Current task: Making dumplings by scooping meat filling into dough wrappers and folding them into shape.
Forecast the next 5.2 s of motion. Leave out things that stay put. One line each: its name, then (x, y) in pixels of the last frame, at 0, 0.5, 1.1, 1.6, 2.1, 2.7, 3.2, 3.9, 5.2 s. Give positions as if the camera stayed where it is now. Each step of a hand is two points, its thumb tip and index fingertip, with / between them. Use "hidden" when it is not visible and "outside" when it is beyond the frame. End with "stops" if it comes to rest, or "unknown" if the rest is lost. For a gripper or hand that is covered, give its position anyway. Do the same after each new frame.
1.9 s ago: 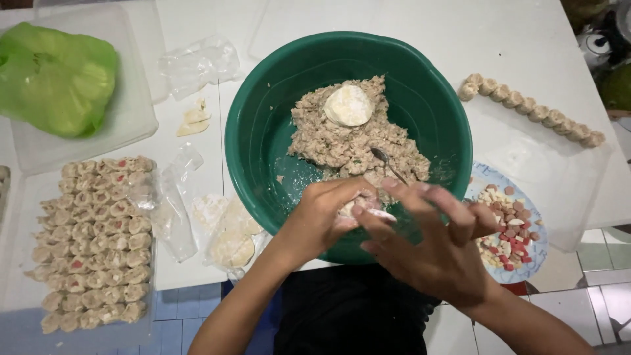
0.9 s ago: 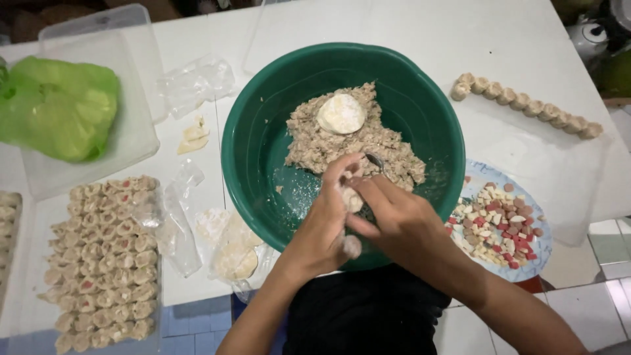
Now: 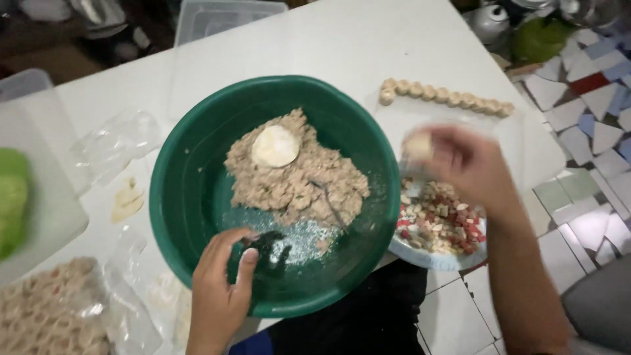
metal spoon: (324, 195) (324, 195) (324, 195) (320, 191) (317, 187) (319, 194) (278, 216) (254, 204) (282, 182)
folded dumpling: (418, 147) (400, 96) stops
round dough wrapper / dumpling: hidden hidden hidden hidden hidden (272, 145) (190, 139) (175, 144) (259, 208)
left hand: (250, 249)/(255, 235) (266, 245)/(256, 241) (263, 243)/(255, 243) (277, 248)/(262, 252) (271, 187)/(282, 175) (271, 150)/(272, 149) (177, 128)/(166, 119) (141, 139)/(158, 122) (222, 200)/(251, 187)
right hand: (414, 160)/(412, 135) (397, 106)/(405, 91) (397, 109)/(400, 95) (307, 221)/(322, 214) (327, 217)/(332, 219) (324, 225)/(338, 230) (291, 226)/(309, 238) (271, 227)/(271, 223) (306, 208)/(301, 201)

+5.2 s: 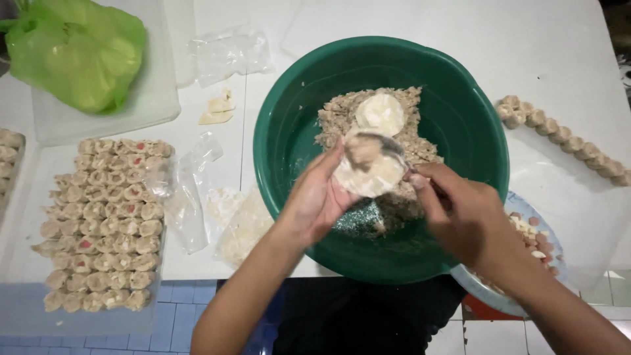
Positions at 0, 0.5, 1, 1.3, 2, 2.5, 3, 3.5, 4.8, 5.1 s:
metal spoon: (390, 153) (405, 206) (377, 190) (432, 143) (455, 149) (386, 197) (392, 183) (382, 185) (392, 163) (413, 167)
round dough wrapper / dumpling: (369, 168) (369, 186) (350, 180) (370, 179) (381, 219) (342, 186) (351, 166) (343, 179) (322, 165) (330, 164)
left hand: (343, 144)/(365, 145) (357, 178)/(372, 173) (336, 172)/(327, 165) (349, 170)/(365, 155) (415, 225)/(401, 193) (360, 180)/(348, 180) (360, 182)/(367, 149) (376, 204)/(382, 176) (340, 185)/(341, 151) (356, 187)/(337, 170)
right hand: (416, 187)/(408, 179) (431, 210)/(444, 231) (394, 216)/(407, 225) (410, 197)/(411, 201) (412, 228)/(425, 216) (420, 230)/(424, 215) (422, 210)/(421, 214) (413, 205)/(414, 215) (421, 171)/(409, 187) (442, 199)/(441, 205)

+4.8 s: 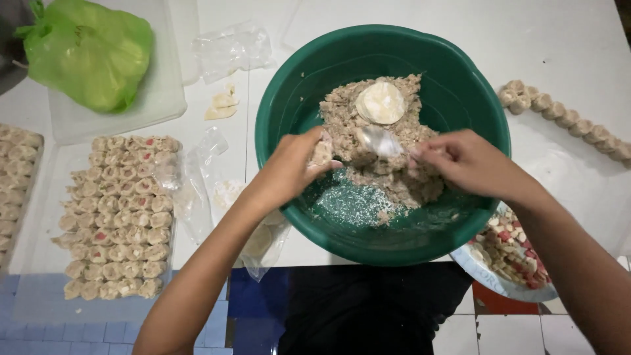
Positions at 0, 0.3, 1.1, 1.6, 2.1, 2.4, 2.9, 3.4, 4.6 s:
metal spoon: (390, 147) (413, 153) (390, 151) (370, 165) (378, 148) (365, 160) (386, 150) (369, 160) hidden
round dough wrapper / dumpling: (321, 151) (328, 148) (341, 151) (343, 157) (343, 141) (340, 152) (340, 142) (337, 153) (363, 173)
left hand: (339, 171)/(339, 137) (353, 169)/(335, 154) (358, 170)/(361, 140) (373, 179)/(362, 157) (368, 167)/(358, 130) (370, 185)/(355, 154) (356, 159)/(355, 125) (366, 168)/(359, 154) (375, 162)/(353, 113)
right hand: (418, 153)/(408, 170) (443, 183)/(442, 189) (423, 171)/(427, 175) (396, 187)/(408, 197) (402, 169)/(416, 187) (392, 175)/(412, 200) (406, 169)/(428, 198) (395, 178)/(408, 198) (361, 195)/(359, 159)

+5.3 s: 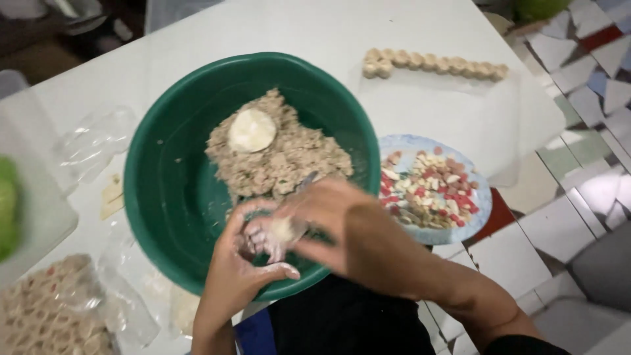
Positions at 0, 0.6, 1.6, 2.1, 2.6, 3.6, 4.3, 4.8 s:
round dough wrapper / dumpling: (281, 231) (252, 248) (254, 244) (265, 243) (251, 269) (254, 243) (253, 240) (229, 248)
small cheese piece: hidden hidden hidden (411, 161) (256, 267) (258, 240) hidden hidden
left hand: (304, 272)/(273, 209) (298, 255)/(269, 253) (296, 243)/(268, 246) (305, 245)/(283, 243) (281, 263)/(283, 245) (288, 251)/(280, 221) (286, 251)/(274, 224) (266, 243)/(265, 227)
right hand: (287, 246)/(275, 224) (427, 175)/(411, 171) (417, 182)/(427, 185) (418, 168)/(409, 156) (262, 282)/(259, 269) (276, 283)/(270, 245) (270, 285)/(258, 250) (287, 240)/(285, 220)

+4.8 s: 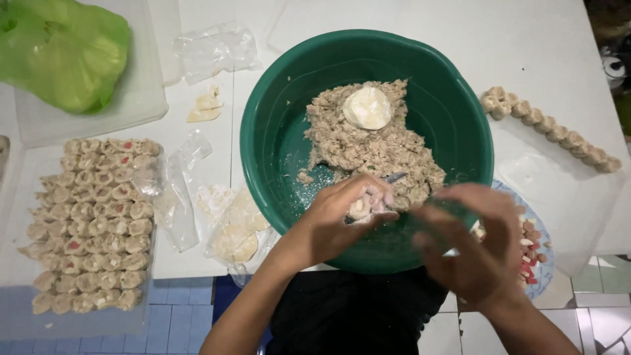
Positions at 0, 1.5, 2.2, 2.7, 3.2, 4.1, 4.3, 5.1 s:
metal spoon: (391, 179) (391, 179) (391, 179) (391, 179) (391, 179) (391, 179) (391, 179) (324, 165)
round dough wrapper / dumpling: (361, 207) (554, 124) (517, 116) stops
round dough wrapper: hidden hidden hidden hidden (363, 105) (375, 71) (317, 140) (275, 89)
left hand: (392, 220)/(391, 204) (307, 171)/(314, 158) (307, 172)/(316, 169) (288, 215)/(325, 173) (357, 196)/(333, 175) (274, 111)/(346, 125) (280, 117)/(320, 112) (246, 84)/(261, 72)
right hand: (414, 226)/(421, 208) (543, 132)/(555, 119) (513, 121)/(523, 111) (528, 118)/(540, 103) (371, 126)/(370, 122) (392, 109)/(382, 98) (382, 145)/(376, 136) (356, 180)/(342, 169)

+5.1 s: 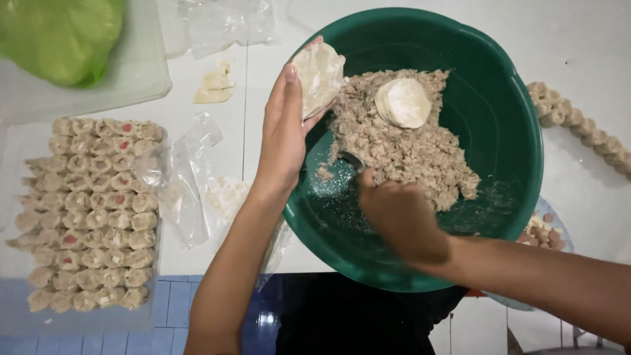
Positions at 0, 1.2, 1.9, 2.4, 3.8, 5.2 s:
metal spoon: (353, 162) (378, 170) (422, 136) (345, 156) (347, 150) (421, 178)
round dough wrapper: (317, 79) (315, 98) (315, 127) (305, 99) (308, 104) (340, 156)
left hand: (289, 75)/(298, 54) (303, 88)/(313, 72) (293, 127)/(311, 114) (293, 93)/(299, 83) (296, 102)/(295, 85) (328, 157)/(325, 147)
right hand: (390, 181)/(374, 167) (418, 185)/(412, 214) (442, 177)/(443, 192) (373, 196)/(360, 164) (367, 179)/(366, 164) (469, 220)/(467, 240)

